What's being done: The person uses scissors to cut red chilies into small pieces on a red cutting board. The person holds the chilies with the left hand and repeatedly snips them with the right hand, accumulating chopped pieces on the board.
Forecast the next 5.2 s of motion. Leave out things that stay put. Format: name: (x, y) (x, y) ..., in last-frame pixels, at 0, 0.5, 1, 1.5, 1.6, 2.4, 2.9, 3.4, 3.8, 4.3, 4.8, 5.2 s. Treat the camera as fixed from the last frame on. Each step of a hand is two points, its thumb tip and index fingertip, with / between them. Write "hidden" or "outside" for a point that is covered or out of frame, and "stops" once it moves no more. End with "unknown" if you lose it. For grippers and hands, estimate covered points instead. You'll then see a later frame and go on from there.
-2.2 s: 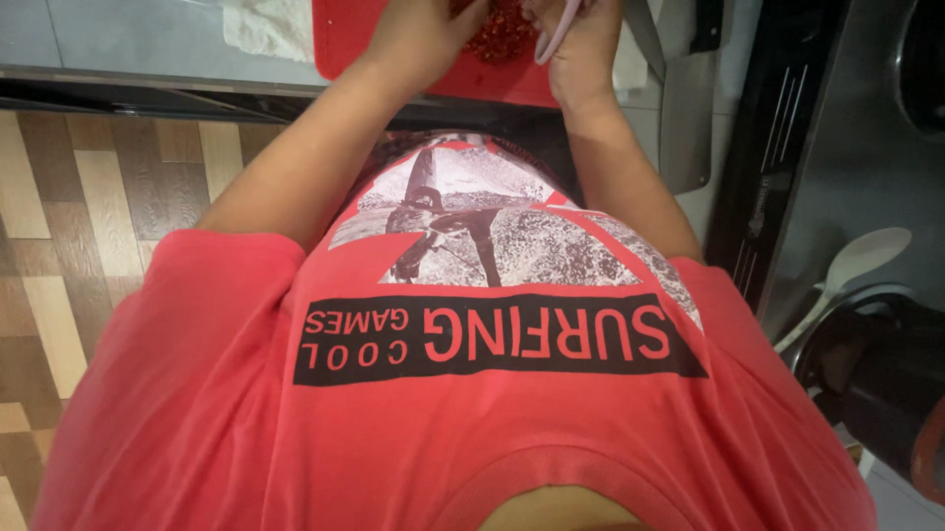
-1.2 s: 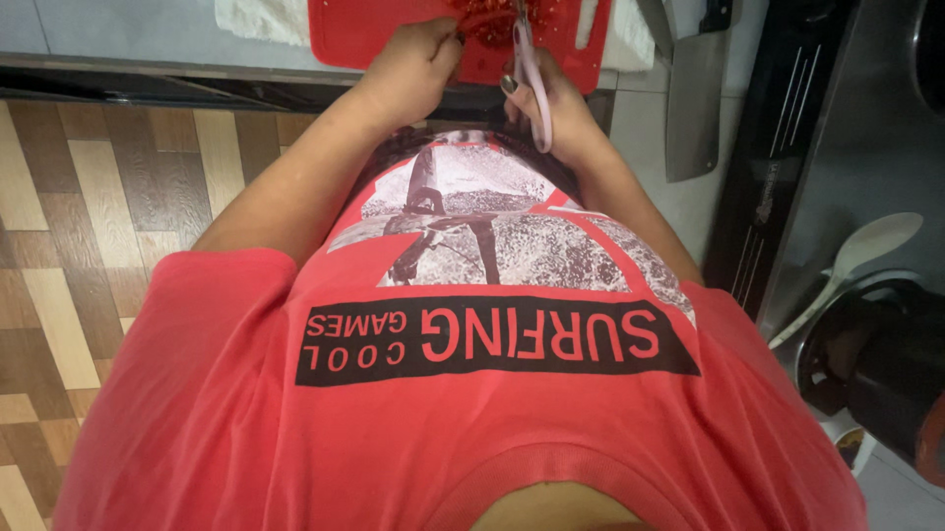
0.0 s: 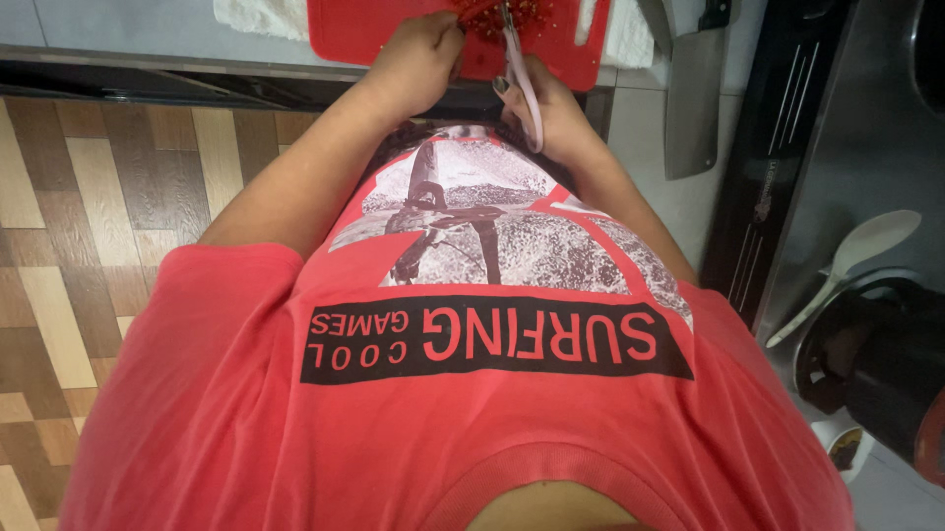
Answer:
left hand: (454, 31)/(452, 55) (455, 28)/(450, 52) (454, 21)/(452, 48) (455, 18)/(456, 34) (456, 19)/(457, 34) (459, 16)/(458, 32) (454, 8)/(452, 8) (460, 11)/(460, 11) (465, 12)/(466, 12) (465, 10)/(462, 11) (468, 12)/(471, 10) (463, 8)/(460, 10)

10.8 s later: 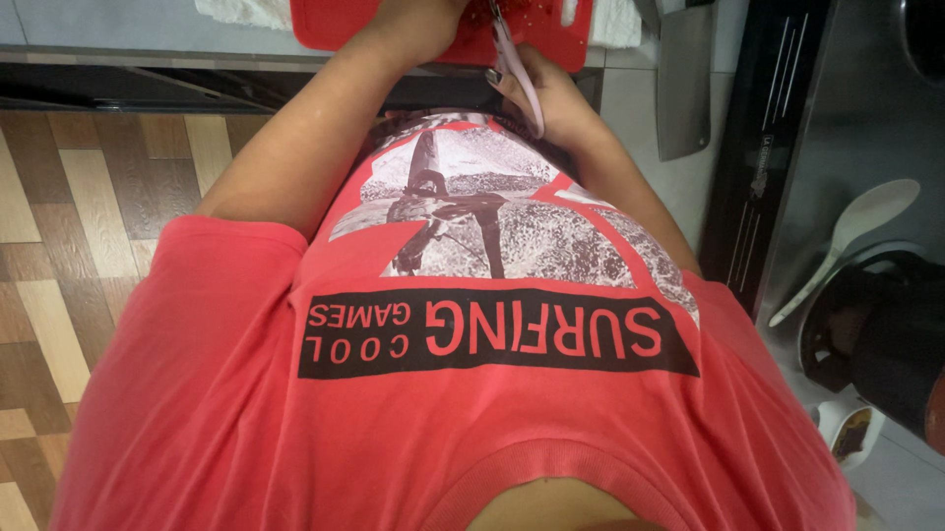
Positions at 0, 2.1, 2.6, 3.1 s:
pink-handled scissors: (502, 37) (498, 36) (502, 39) (491, 20)
right hand: (491, 78)/(497, 72) (505, 88)/(490, 60) (498, 88)/(489, 78) (484, 71)/(481, 50)

